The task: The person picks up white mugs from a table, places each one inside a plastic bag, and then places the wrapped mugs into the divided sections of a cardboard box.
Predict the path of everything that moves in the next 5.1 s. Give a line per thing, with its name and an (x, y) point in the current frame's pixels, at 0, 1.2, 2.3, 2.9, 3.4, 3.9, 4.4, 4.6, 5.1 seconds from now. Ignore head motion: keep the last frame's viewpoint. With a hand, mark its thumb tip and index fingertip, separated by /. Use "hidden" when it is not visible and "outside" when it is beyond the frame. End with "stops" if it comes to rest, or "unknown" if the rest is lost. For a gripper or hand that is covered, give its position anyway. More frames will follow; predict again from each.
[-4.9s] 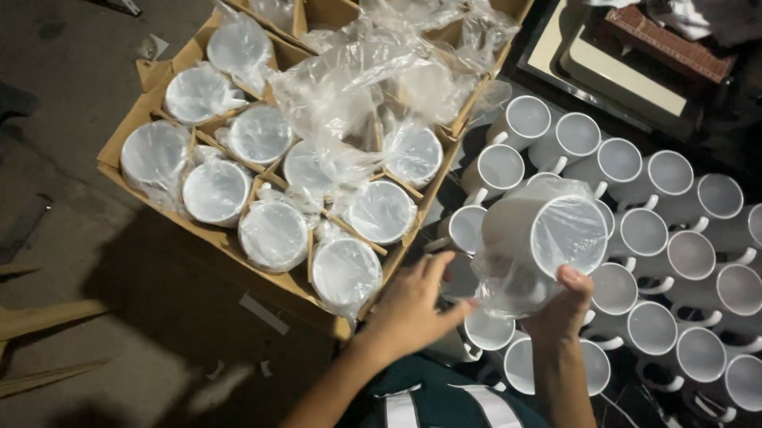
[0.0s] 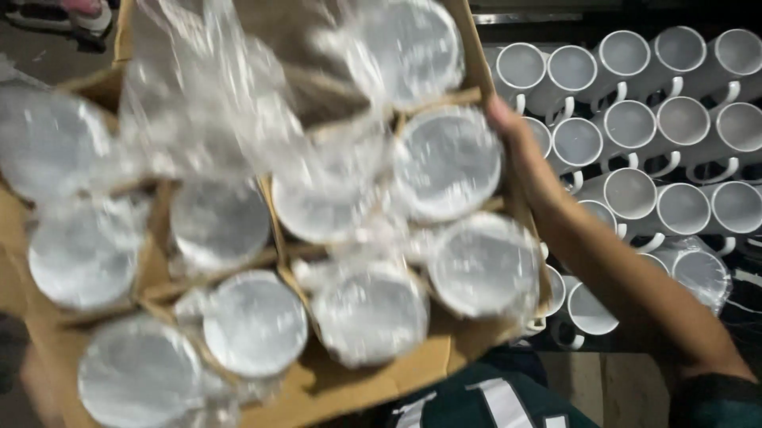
white mug in clear plastic wrap: (697, 277) (697, 277) (660, 284) (712, 276) (490, 262) (220, 372) (224, 341) (222, 337) (214, 357)
divided cardboard box of wrapped mugs: (268, 202) (295, 74) (364, 98) (364, 98) (364, 98) (364, 98) (364, 98) (364, 98) (318, 121)
left hand: outside/(7, 265) (114, 137)/(127, 131) (636, 349)/(617, 322) (693, 282)/(663, 248) (490, 292)/(496, 277) (243, 391)/(250, 363) (219, 359)/(232, 345) (210, 352)/(208, 346) (98, 185)/(98, 185)
right hand: (499, 103)/(457, 113) outside (672, 304)/(663, 305) (751, 322)/(745, 301) (532, 330)/(534, 310) (281, 416)/(279, 397) (247, 421)/(242, 400) outside/(260, 411) (573, 142)/(537, 136)

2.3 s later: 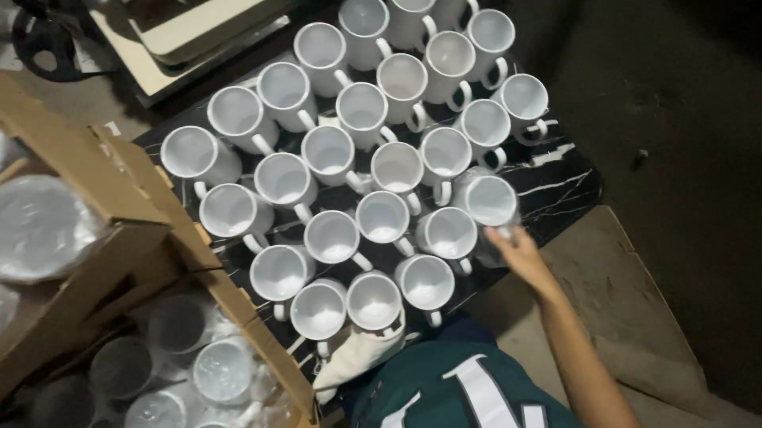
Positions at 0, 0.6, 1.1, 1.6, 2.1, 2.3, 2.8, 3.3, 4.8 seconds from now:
white mug in clear plastic wrap: (489, 209) (493, 198) (272, 328) outside outside outside outside stops
divided cardboard box of wrapped mugs: (65, 226) (65, 226) (65, 226) (65, 226) (65, 226) (65, 226) (19, 292) (2, 287) outside
left hand: (325, 408)/(310, 383) (449, 236)/(428, 207) (284, 358)/(296, 330) outside outside outside outside outside outside
right hand: (494, 230)/(495, 231) (523, 233)/(513, 215) (317, 385)/(307, 367) outside outside outside (233, 195)/(224, 193) (75, 148)/(95, 136) unknown

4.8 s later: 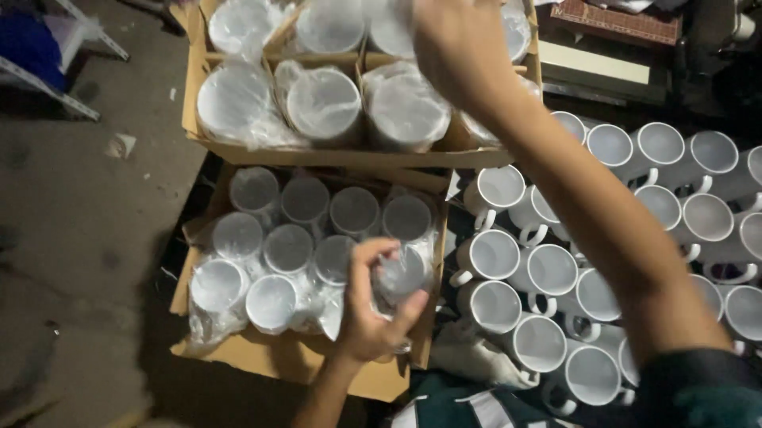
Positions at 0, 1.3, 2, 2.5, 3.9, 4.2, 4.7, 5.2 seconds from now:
clear plastic bag: hidden (574, 283) (445, 291) (521, 301) (621, 213) outside (672, 287) (528, 259)
white mug: (550, 271) (550, 271) (550, 271) (550, 271) (638, 338) (682, 346) (711, 295) (554, 255)
left hand: (422, 293)/(387, 236) (504, 269)/(501, 241) (401, 285)/(395, 269) (495, 254)/(481, 236) (612, 225)/(606, 216) (732, 346)/(725, 321) (629, 333)/(608, 333) (573, 335)/(543, 302)

